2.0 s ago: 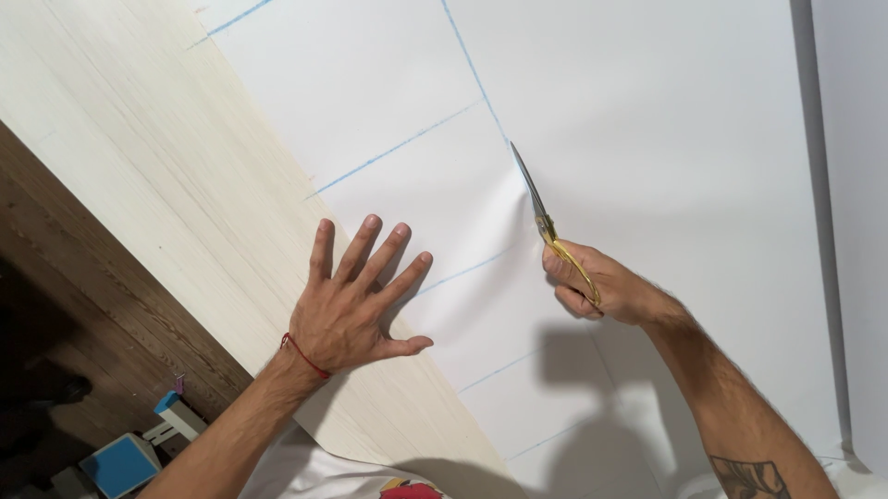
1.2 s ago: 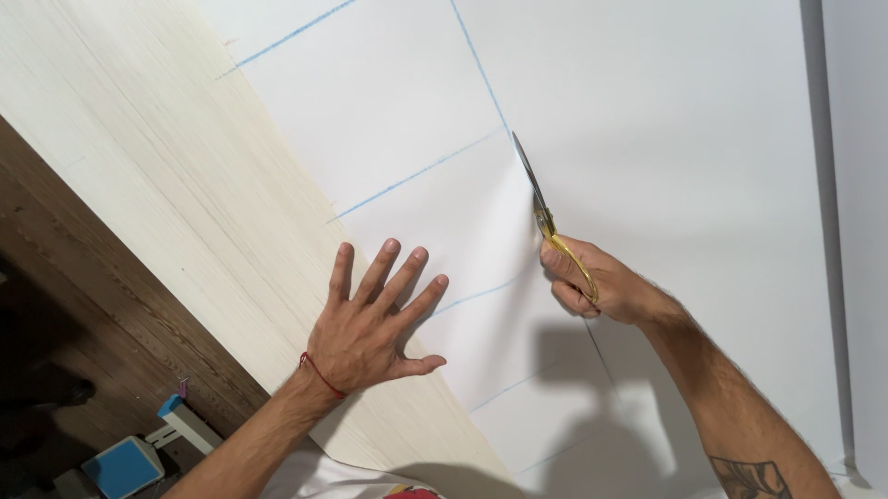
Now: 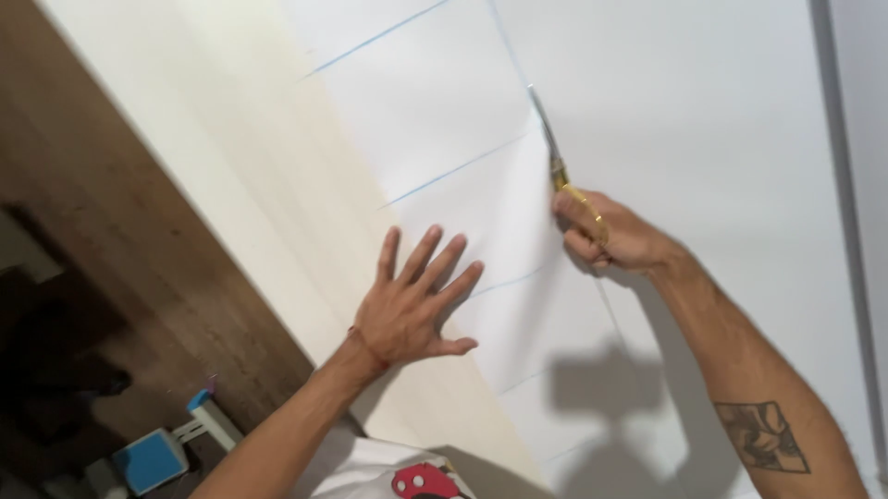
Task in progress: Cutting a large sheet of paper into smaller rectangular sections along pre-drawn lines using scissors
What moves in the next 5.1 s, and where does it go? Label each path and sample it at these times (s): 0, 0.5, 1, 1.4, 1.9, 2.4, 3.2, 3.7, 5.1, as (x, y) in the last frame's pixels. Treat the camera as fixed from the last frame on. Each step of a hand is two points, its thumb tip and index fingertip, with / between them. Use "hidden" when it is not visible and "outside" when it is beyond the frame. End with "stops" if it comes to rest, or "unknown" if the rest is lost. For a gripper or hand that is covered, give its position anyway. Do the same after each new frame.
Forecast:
gold-handled scissors: (558, 171) (549, 157) (552, 167) (551, 170) (552, 173) (551, 167) (541, 130) (529, 106) (504, 40)
white paper strip with blue lines: (472, 229) (454, 203) (403, 68) (412, 74) (437, 110) (438, 110) (423, 82) (415, 76) (398, 62)
left hand: (483, 341)/(486, 264) (478, 341)/(480, 264) (409, 214)/(430, 116) (416, 223)/(428, 124) (418, 229)/(437, 132) (416, 229)/(436, 133) (416, 220)/(433, 131) (416, 220)/(433, 131) (417, 213)/(434, 131)
right hand: (562, 190)/(552, 219) (554, 176)/(540, 206) (549, 190)/(534, 220) (549, 191)/(552, 223) (552, 197)/(552, 226) (554, 193)/(557, 222) (542, 155)/(545, 188) (531, 129)/(535, 165) (506, 65)/(502, 102)

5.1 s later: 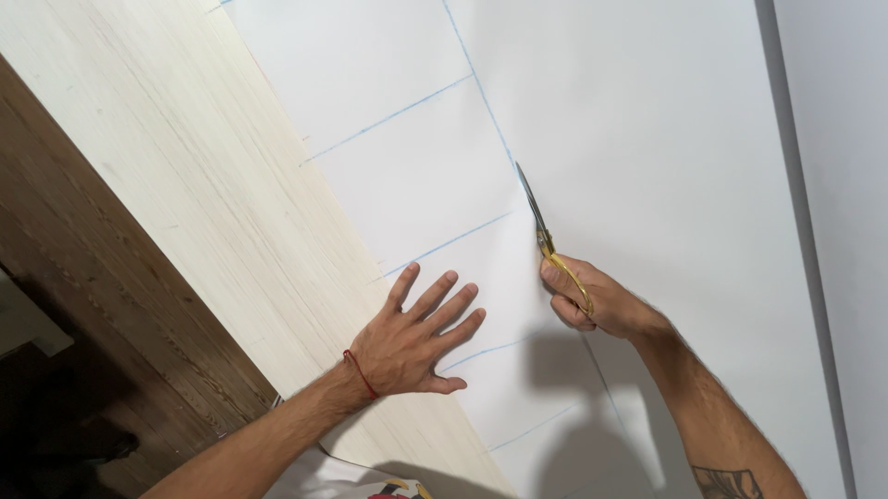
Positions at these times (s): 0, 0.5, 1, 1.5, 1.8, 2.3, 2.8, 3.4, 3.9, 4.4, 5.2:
gold-handled scissors: (544, 240) (535, 224) (529, 204) (518, 182) (516, 171) (510, 163) (502, 147) (489, 113) (478, 82) (476, 73) (484, 82)
white paper strip with blue lines: (451, 249) (451, 247) (451, 242) (445, 250) (447, 243) (433, 216) (431, 208) (426, 199) (427, 194) (406, 159) (400, 131)
left hand: (470, 387)/(483, 315) (469, 386)/(481, 316) (464, 382)/(479, 312) (470, 390)/(475, 314) (465, 389)/(476, 314) (453, 383)/(478, 316) (438, 372)/(470, 314) (420, 370)/(459, 316) (407, 370)/(454, 320) (428, 282)/(426, 263) (355, 179)/(354, 77)
right hand: (546, 263)/(542, 290) (538, 245)/(535, 275) (524, 231)/(518, 257) (515, 205)/(508, 234) (514, 194)/(520, 227) (503, 186)/(526, 219) (495, 172)/(512, 206) (481, 139)/(507, 173) (473, 113)/(506, 138) (474, 106)/(509, 127) (488, 106)/(494, 142)

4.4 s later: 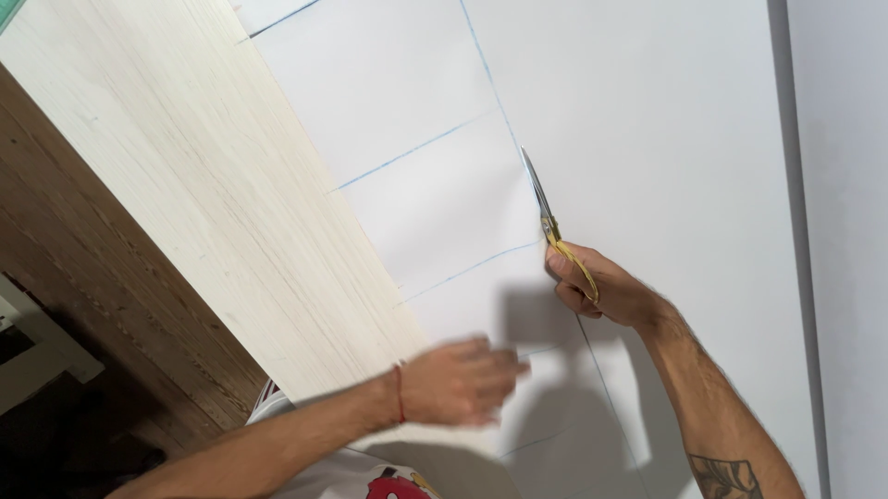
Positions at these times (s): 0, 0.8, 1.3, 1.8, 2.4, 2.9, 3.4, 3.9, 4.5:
gold-handled scissors: (549, 227) (549, 221) (539, 204) (532, 185) (519, 155) (512, 127) (503, 101) (493, 72) (477, 35)
white paper strip with blue lines: (486, 298) (481, 275) (484, 275) (487, 274) (484, 272) (487, 274) stops
left hand: (510, 415)/(503, 390) (450, 329)/(451, 244) (449, 330)/(450, 246) (449, 328)/(450, 245) (448, 326)/(450, 244) (448, 324)/(448, 240) stops
right hand: (549, 261)/(577, 275) (555, 247)/(556, 272) (543, 230)/(545, 256) (536, 213)/(527, 233) (523, 182)/(502, 205) (505, 151)/(493, 183) (499, 128)/(516, 164) (488, 101)/(514, 138) (471, 62)/(505, 108)

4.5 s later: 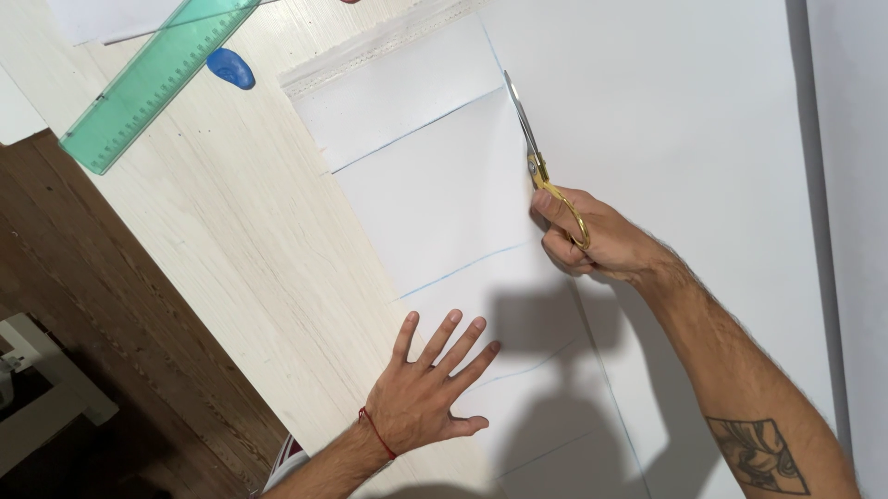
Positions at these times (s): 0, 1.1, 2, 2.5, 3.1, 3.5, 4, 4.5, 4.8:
gold-handled scissors: (537, 166) (586, 421) outside outside outside outside outside outside outside
white paper strip with blue lines: (527, 367) (486, 367) (534, 454) stops
left hand: (490, 419)/(496, 345) (450, 458)/(456, 388) outside outside outside/(307, 494) outside outside outside outside
right hand: (533, 193)/(561, 229) (609, 488)/(568, 462) outside outside outside outside outside outside outside

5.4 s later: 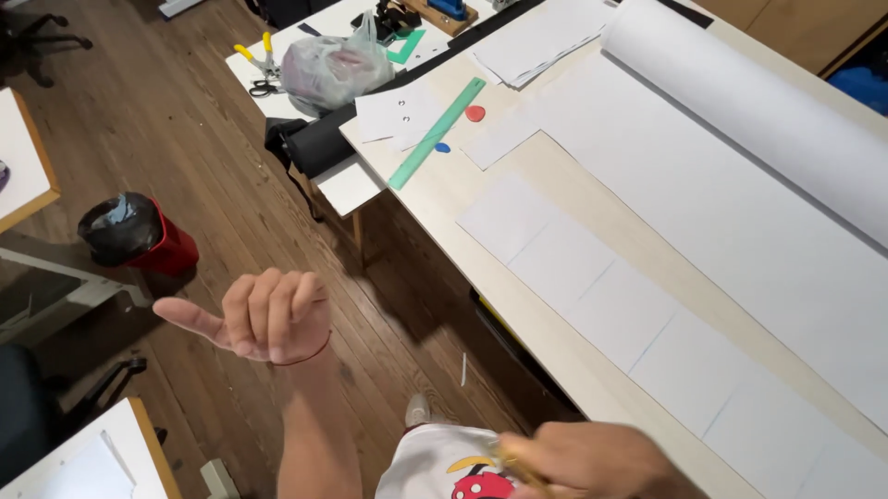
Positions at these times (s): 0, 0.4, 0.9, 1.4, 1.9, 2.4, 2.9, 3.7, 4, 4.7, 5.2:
gold-handled scissors: (508, 459) (466, 448) (509, 325) (486, 307) (486, 303) (487, 301) (486, 302) (487, 297) (488, 294) (493, 286) (500, 278)
white paper strip with blue lines: (680, 363) (680, 363) (680, 363) (680, 363) (680, 363) (617, 337) (614, 335) (621, 340) stops
left hand: (158, 307)/(250, 356) (267, 329)/(310, 353) (486, 269)/(479, 258) (494, 258)/(492, 255) (504, 258)/(501, 261) stops
right hand: (500, 496)/(531, 476) (493, 497)/(506, 472) (509, 338)/(494, 365) (469, 311)/(450, 321) (476, 306)/(455, 316) (476, 302)/(455, 311) (475, 304)/(454, 313) (476, 297)/(456, 307) (476, 295)/(456, 302) (484, 285)/(462, 298) (492, 277)/(466, 294)

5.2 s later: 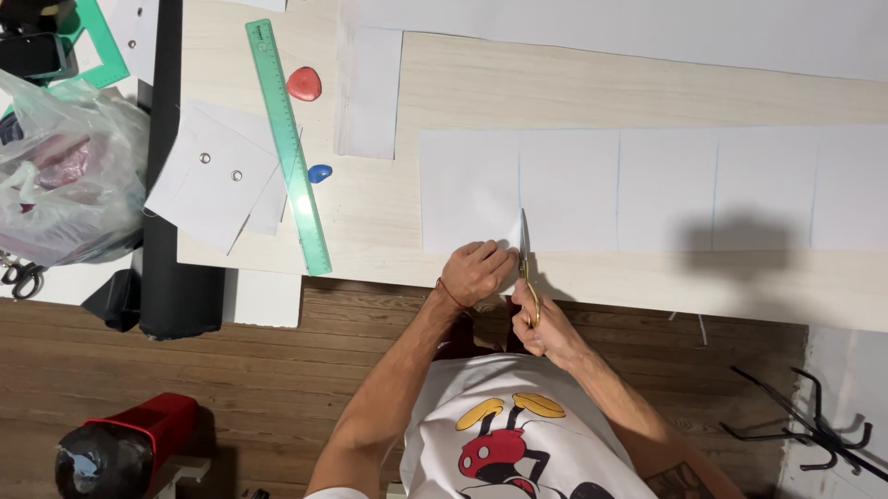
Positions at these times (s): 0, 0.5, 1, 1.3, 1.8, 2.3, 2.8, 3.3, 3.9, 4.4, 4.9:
gold-handled scissors: (524, 266) (527, 258) (527, 248) (525, 242) (526, 239) (530, 246) (533, 246) (532, 249) (533, 254) (528, 250) (528, 233)
white paper strip with blue lines: (662, 190) (661, 190) (662, 189) (660, 192) (632, 182) (662, 192) stops
left hand: (515, 256)/(509, 260) (515, 253)/(505, 263) (515, 255)/(505, 263) (516, 261)/(508, 262) (527, 287)/(523, 250) (529, 288)/(526, 254) (533, 286)/(524, 255) (532, 285)/(526, 255) (536, 296)/(530, 257) (536, 296)/(526, 260) (539, 300)/(525, 264)
right hand: (523, 281)/(503, 305) (524, 268)/(507, 297) (522, 255)/(505, 286) (525, 253)/(509, 281) (524, 248)/(513, 278) (530, 250)/(521, 283) (548, 237)/(538, 273) (542, 244)/(533, 278) (539, 254)/(529, 286) (520, 255)/(506, 281) (520, 237)/(509, 264)

